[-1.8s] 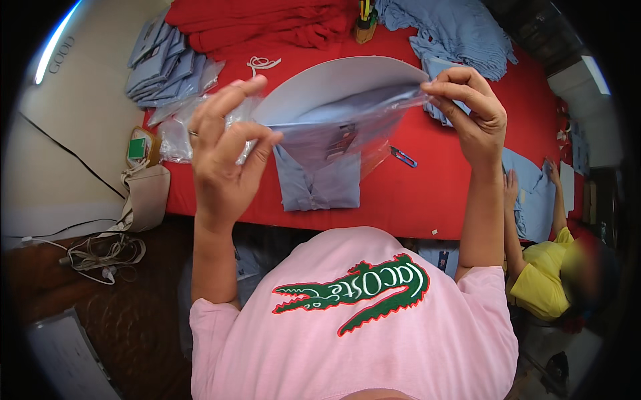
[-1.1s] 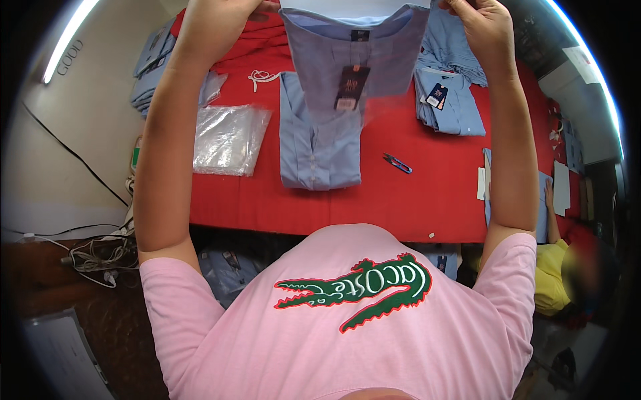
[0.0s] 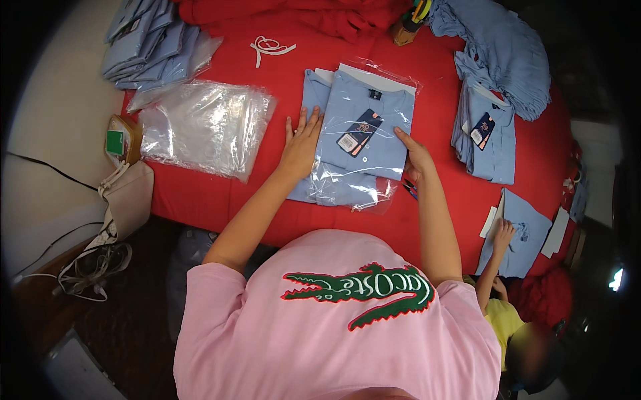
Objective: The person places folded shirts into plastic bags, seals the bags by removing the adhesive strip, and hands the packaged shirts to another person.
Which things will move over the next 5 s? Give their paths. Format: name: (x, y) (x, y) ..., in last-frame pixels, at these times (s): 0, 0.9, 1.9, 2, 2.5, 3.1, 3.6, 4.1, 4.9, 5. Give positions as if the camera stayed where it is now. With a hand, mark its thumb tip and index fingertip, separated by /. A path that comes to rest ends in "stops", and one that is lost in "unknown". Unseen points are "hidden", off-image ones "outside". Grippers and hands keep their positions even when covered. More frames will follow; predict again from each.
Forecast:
light blue shirt in clear plastic bag: (365, 132) (450, 116) (391, 162) (376, 153) (344, 146) (342, 139) (357, 140) (354, 142) stops
folded light blue shirt with tag: (319, 140) (345, 138) (307, 139) stops
left hand: (319, 143)/(321, 116) (381, 104)/(377, 81) (333, 131)/(350, 130) (346, 134)/(352, 123) (287, 157)/(306, 152) (342, 197)/(360, 179) (355, 180)/(361, 159) (337, 210)/(342, 223) (349, 218)/(349, 225) (350, 220)/(350, 224)
right hand: (394, 130)/(390, 137) (452, 136)/(457, 132) (425, 172)/(422, 165) (416, 169)/(414, 159) (390, 177)/(388, 157) (362, 207)/(359, 210) (363, 223)/(359, 224) (363, 231)/(358, 230) (362, 214)/(361, 215) (360, 213)/(360, 214)

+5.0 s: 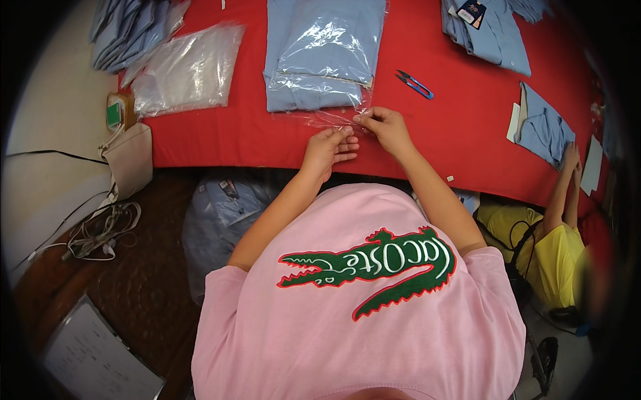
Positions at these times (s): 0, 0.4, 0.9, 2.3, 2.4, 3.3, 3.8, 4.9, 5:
light blue shirt in clear plastic bag: (330, 47) (331, 48) (329, 44) (333, 36) (335, 37) (338, 40) (343, 40) (322, 62) (320, 60)
left hand: (346, 126)/(350, 134) (343, 139)/(344, 141) (350, 147)/(350, 147) (324, 46)/(331, 25) (339, 44)/(349, 23) (344, 48)/(352, 26) (302, 62)/(301, 44) (325, 37)/(332, 25) (330, 37)/(338, 31)
right hand: (357, 117)/(358, 120) (357, 118)/(358, 123) (343, 114)/(329, 89) (363, 60)/(368, 41) (346, 61)/(356, 36) (345, 66)/(363, 45) (382, 90)/(392, 79) (371, 60)/(372, 61) (367, 61)/(366, 60)

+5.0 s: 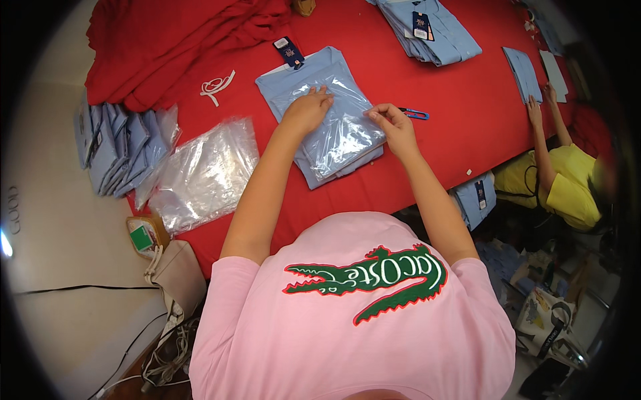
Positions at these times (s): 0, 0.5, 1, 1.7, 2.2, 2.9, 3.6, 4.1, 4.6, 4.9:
left hand: (329, 103)/(330, 94) (348, 170)/(347, 142) (340, 156)/(335, 150) (337, 133)/(341, 124) (315, 123)/(324, 107) (325, 165)/(342, 143) (324, 163)/(337, 159) (309, 141)/(315, 152) (308, 145)/(309, 154) (312, 136)/(314, 135)
right hand: (371, 113)/(370, 112) (399, 161)/(397, 157) (359, 176)/(353, 168) (340, 124)/(339, 111) (342, 121)/(342, 116) (470, 135)/(475, 137) (387, 168)/(386, 137) (370, 116)/(368, 125) (372, 112)/(371, 103) (374, 118)/(372, 102)

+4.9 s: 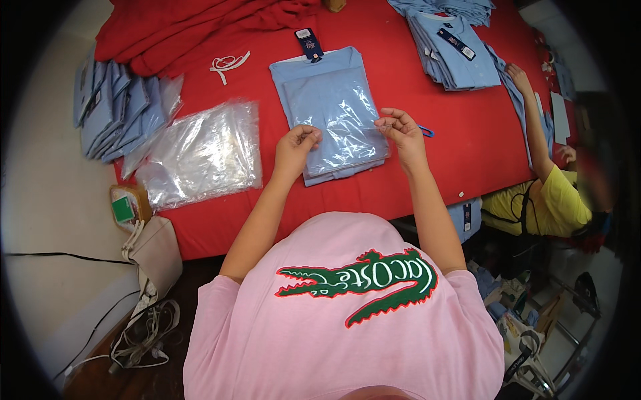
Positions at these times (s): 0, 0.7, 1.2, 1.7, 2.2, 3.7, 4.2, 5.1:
light blue shirt in clear plastic bag: (335, 122) (338, 121) (337, 122) (337, 120) (331, 115) (397, 156) (428, 174) (423, 171)
left hand: (316, 132)/(318, 132) (365, 115)/(362, 122) (345, 100)/(349, 107) (348, 132)/(342, 125) (321, 125)/(324, 108) (367, 158)/(364, 142) (425, 176)/(435, 154) (414, 177)/(421, 154)
right hand: (382, 126)/(383, 110) (384, 121)/(389, 103) (384, 122)/(391, 99) (383, 116)/(390, 97) (366, 121)/(363, 103) (447, 138)/(441, 130) (429, 177)/(442, 155) (422, 178)/(429, 155)

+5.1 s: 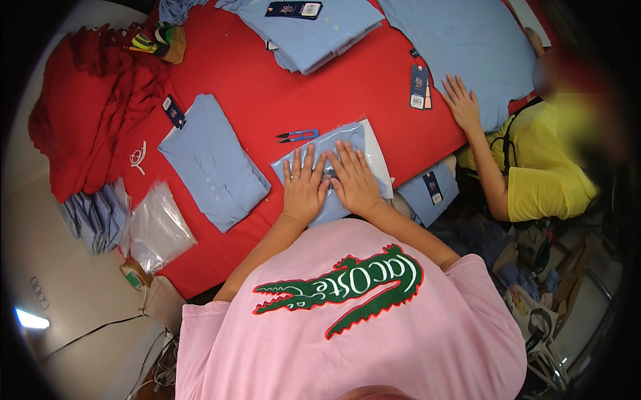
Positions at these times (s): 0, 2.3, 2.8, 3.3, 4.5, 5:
folded light blue shirt with tag: (214, 163) (212, 163) (224, 155) (225, 156) (264, 210) (271, 223)
left hand: (327, 180)/(324, 154) (212, 183)/(205, 173) (215, 190)/(198, 188) (211, 188)/(213, 183) (227, 209)/(226, 200) (241, 228)/(248, 216)
right hand: (334, 180)/(332, 152) outside (275, 150)/(274, 142) (239, 139)/(251, 143) (265, 188)/(269, 180) (269, 216)/(271, 198)

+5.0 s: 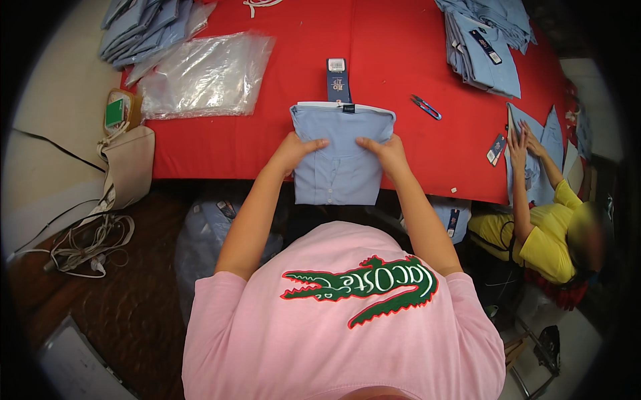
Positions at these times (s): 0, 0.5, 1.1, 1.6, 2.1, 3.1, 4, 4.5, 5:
folded light blue shirt with tag: (340, 154) (340, 169) (338, 119) (327, 127) (331, 101) stops
left hand: (323, 133)/(324, 132) (318, 132)/(314, 117) (331, 75)/(331, 64) (332, 140)/(350, 107) (291, 93)/(300, 94) (304, 51)/(297, 58) (292, 65)/(289, 66) (300, 55)/(295, 57) (302, 52)/(295, 52)
right hand: (358, 144)/(362, 133) (365, 203)/(360, 184) (365, 134)/(364, 125) (362, 192)/(348, 178) (359, 73)/(361, 76) (359, 91)/(368, 86) (321, 59)/(320, 57) (361, 55)/(362, 47) (367, 68)/(372, 64)

